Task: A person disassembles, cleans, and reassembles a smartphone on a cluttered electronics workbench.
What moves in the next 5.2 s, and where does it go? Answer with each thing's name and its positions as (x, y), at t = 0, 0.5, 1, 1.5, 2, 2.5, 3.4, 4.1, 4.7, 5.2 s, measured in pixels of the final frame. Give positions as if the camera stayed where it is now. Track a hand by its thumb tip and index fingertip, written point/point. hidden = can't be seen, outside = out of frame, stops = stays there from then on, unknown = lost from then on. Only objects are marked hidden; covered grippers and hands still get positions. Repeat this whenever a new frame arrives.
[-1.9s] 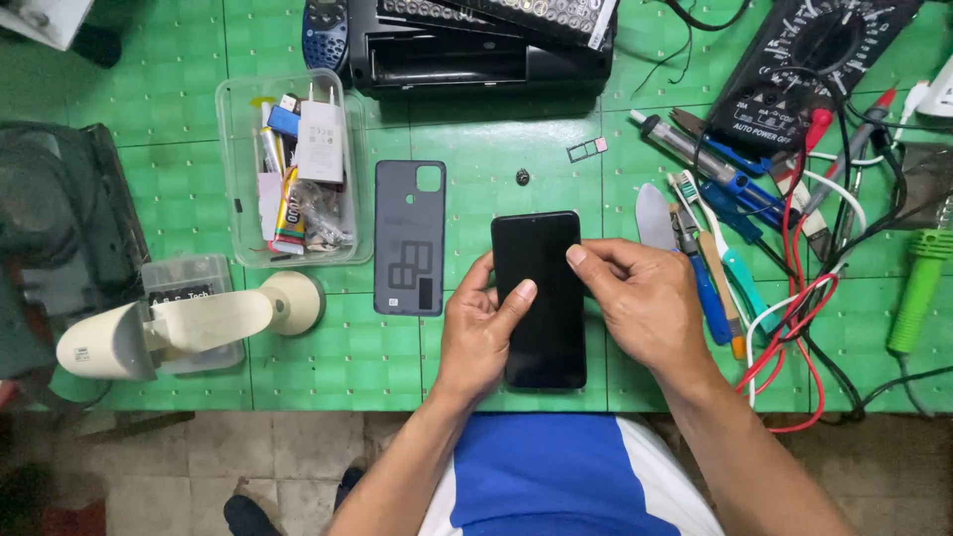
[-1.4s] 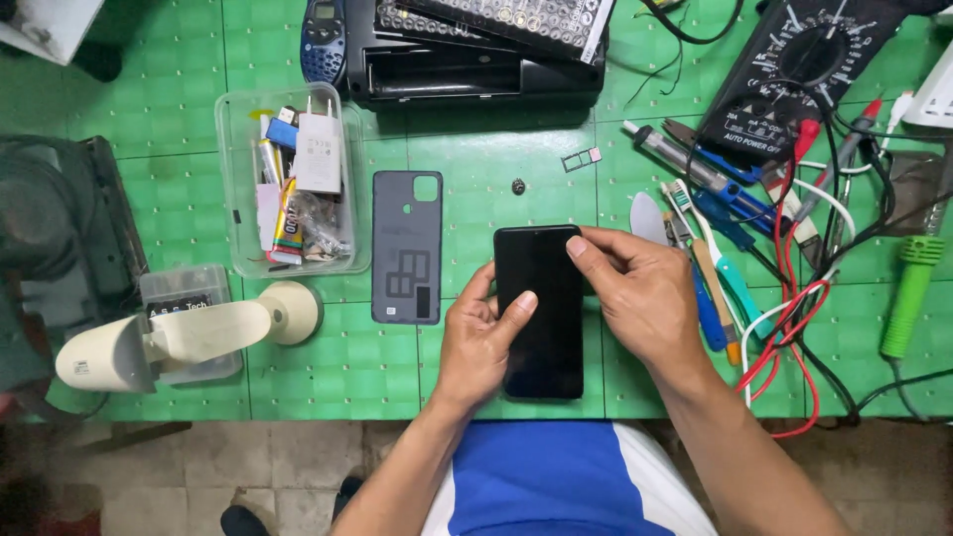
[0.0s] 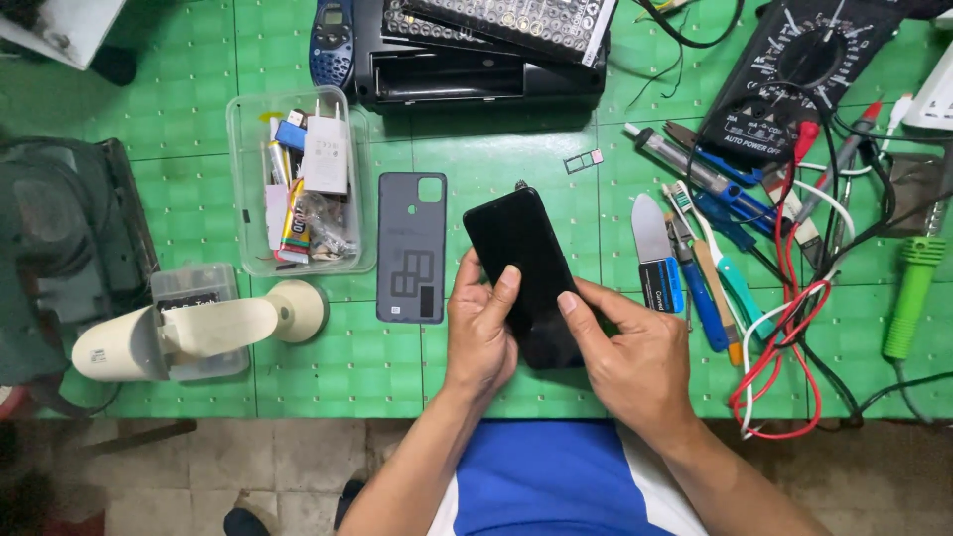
black smartphone without back cover: (526, 278) (525, 285) (534, 290) (534, 289) (504, 246) (502, 247) (505, 247) (519, 252) (525, 246) (523, 243)
left hand: (510, 267)/(500, 236) (509, 271)/(499, 241) (520, 282)/(508, 252) (520, 279)/(509, 248) (478, 241)/(463, 205) (478, 241)/(465, 207) (483, 243)/(470, 210) (499, 242)/(496, 193) (531, 279)/(540, 262) (554, 277)/(546, 246)
right hand: (571, 299)/(563, 281) (570, 292)/(564, 272) (575, 286)/(574, 270) (574, 277)/(568, 255) (574, 334)/(577, 297) (575, 331)/(580, 301) (581, 325)/(585, 300) (587, 336)/(588, 313) (575, 330)/(567, 304) (566, 344)/(553, 314)

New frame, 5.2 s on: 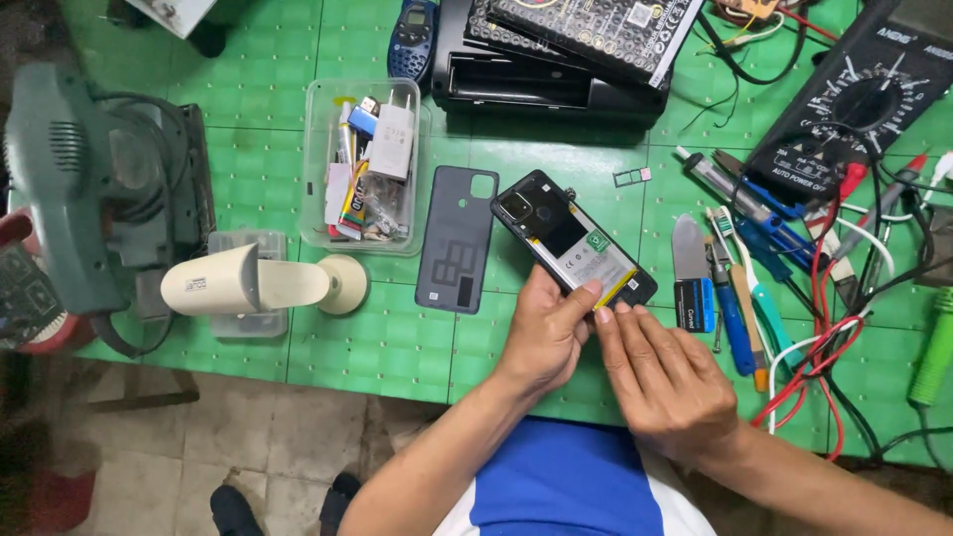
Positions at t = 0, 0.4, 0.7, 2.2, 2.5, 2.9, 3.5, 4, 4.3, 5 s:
black smartphone without back cover: (573, 244) (578, 242) (584, 243) (606, 272) (604, 274) (612, 288) (613, 291) (629, 282) stops
left hand: (596, 282)/(590, 252) (585, 282)/(580, 240) (593, 283)/(587, 248) (604, 320)/(613, 278) (601, 326)/(612, 283) (597, 341)/(612, 297) (600, 341)/(616, 299) (588, 288)/(598, 275) (597, 287)/(603, 277) (588, 266)/(599, 256)
right hand: (609, 342)/(599, 312) (651, 334)/(654, 317) (663, 301)/(633, 318) (656, 282)/(642, 303) (659, 282)/(642, 299) (660, 271)/(636, 286) (665, 279)/(643, 296) (676, 276)/(656, 285) (671, 278)/(650, 286) (676, 281)/(657, 294)

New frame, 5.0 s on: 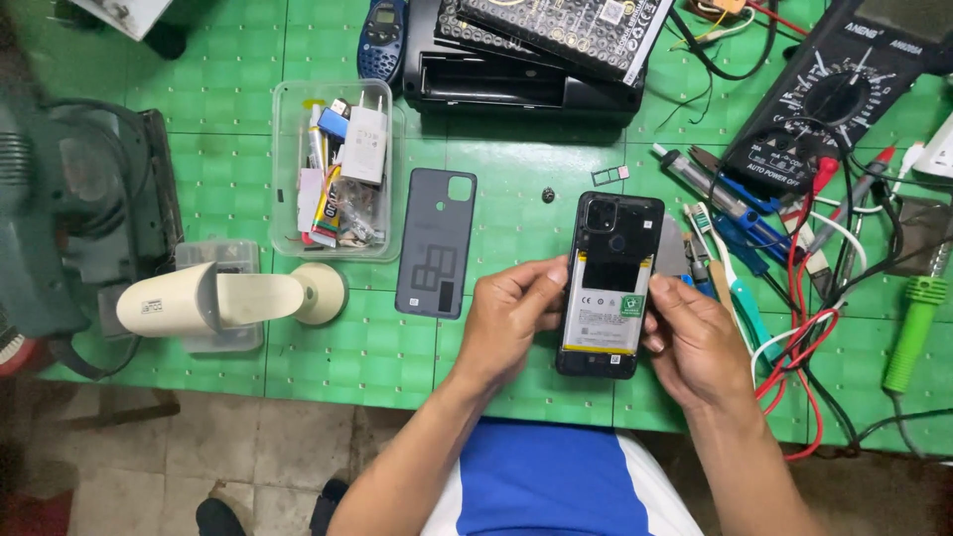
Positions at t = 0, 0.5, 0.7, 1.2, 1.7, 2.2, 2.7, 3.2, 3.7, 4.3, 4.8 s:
black smartphone without back cover: (610, 284) (598, 297) (597, 298) (599, 299) (600, 302) (602, 302) (615, 289) (615, 291) (623, 279) (628, 270) (634, 267)
left hand: (568, 268)/(580, 257) (563, 251)/(566, 248) (560, 251)/(564, 250) (561, 223)/(563, 228) (562, 224)/(564, 230) (576, 238)/(573, 232) (576, 283)/(577, 274) (576, 281)/(576, 275) (575, 299)/(576, 292) (573, 307)/(576, 306) (576, 306)/(581, 298)
right hand: (656, 280)/(638, 293) (647, 286)/(628, 299) (646, 286)/(628, 299) (646, 288)/(628, 303) (647, 291)/(631, 305) (650, 289)/(633, 301) (664, 280)/(644, 291) (664, 285)/(647, 296) (672, 275)/(655, 285) (681, 269)/(663, 278) (688, 267)/(670, 279)

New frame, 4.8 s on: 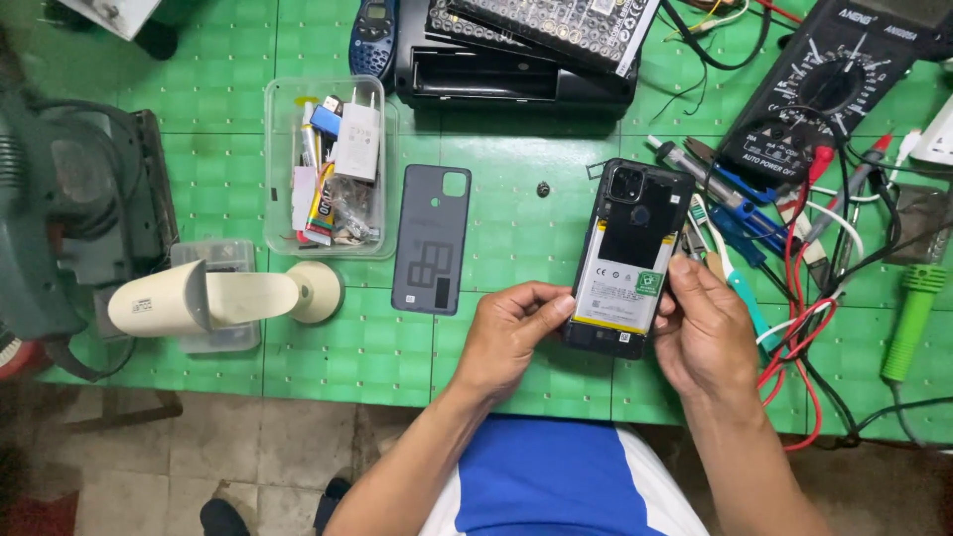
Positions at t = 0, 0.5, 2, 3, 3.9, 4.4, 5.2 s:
black smartphone without back cover: (628, 259) (636, 251) (588, 284) (594, 293) (581, 291) (576, 297) (568, 289)
left hand: (571, 299)/(577, 291) (567, 319)/(576, 315) (597, 290)/(585, 266) (602, 304)/(594, 271) (586, 295)/(581, 260) (586, 289)/(583, 260) (558, 248)/(594, 247)
right hand: (683, 258)/(665, 270) (693, 251)/(676, 270) (633, 282)/(618, 295) (655, 244)/(637, 256) (628, 268)/(618, 261) (619, 270)/(605, 272) (574, 282)/(585, 253)

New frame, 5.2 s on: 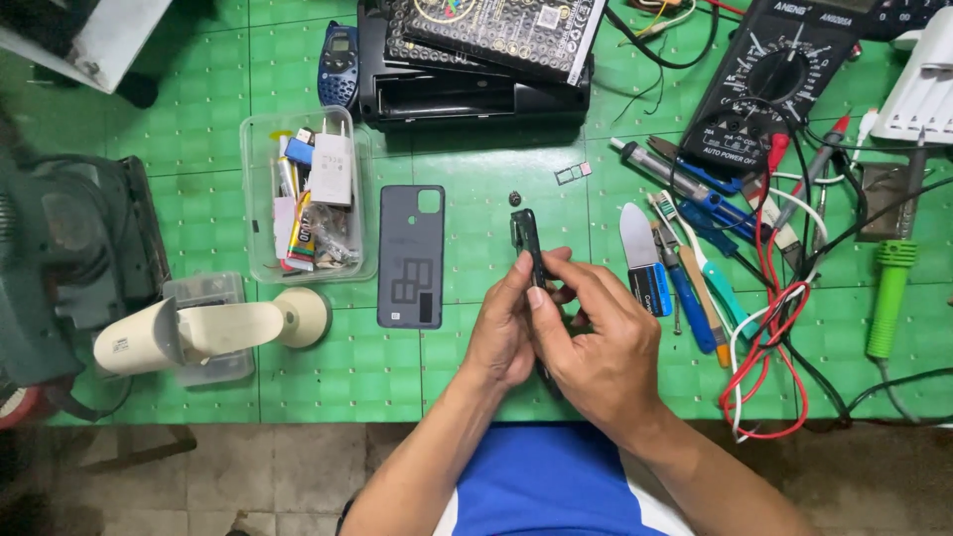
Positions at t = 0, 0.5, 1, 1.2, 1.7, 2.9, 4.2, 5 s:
black smartphone without back cover: (538, 295) (540, 302) (539, 306) (536, 302) (532, 295) (518, 284) (506, 278) (508, 274)
left hand: (527, 255)/(565, 251) (533, 269)/(546, 276) (539, 261)/(551, 278) (526, 265)/(558, 254) (524, 273)/(552, 254) (499, 253)/(546, 237) (481, 242)/(534, 223) (487, 243)/(528, 223)
right hand: (537, 288)/(545, 259) (546, 264)/(552, 262) (554, 255)/(555, 274) (539, 270)/(545, 273) (544, 290)/(544, 298) (544, 348)/(552, 348) (544, 365)/(557, 368) (561, 351)/(557, 335)

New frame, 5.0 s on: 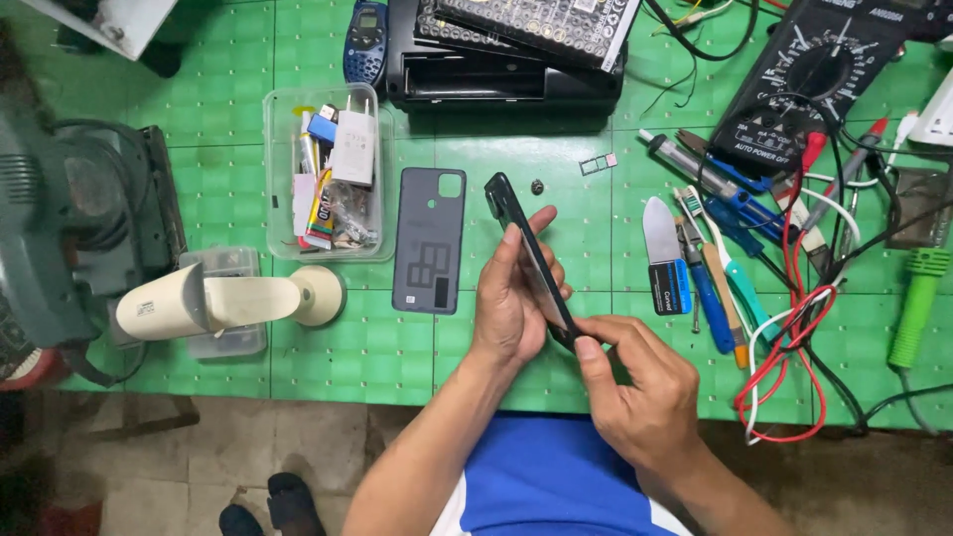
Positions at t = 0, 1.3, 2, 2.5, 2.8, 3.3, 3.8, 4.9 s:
black smartphone without back cover: (532, 261) (554, 251) (552, 257) (543, 255) (553, 254) (554, 249) (553, 251) (549, 243)
left hand: (512, 228)/(552, 211) (507, 188)/(572, 219) (489, 194)/(570, 221) (496, 219)/(575, 232) (516, 231)/(536, 205) (522, 234)/(530, 199) (554, 249)/(508, 206) (539, 252)/(509, 208)
right hand: (585, 340)/(579, 325) (614, 323)/(641, 299) (589, 339)/(610, 311) (567, 320)/(578, 307) (571, 291)/(580, 282) (573, 283)/(576, 273) (522, 238)/(533, 225) (504, 231)/(517, 214)

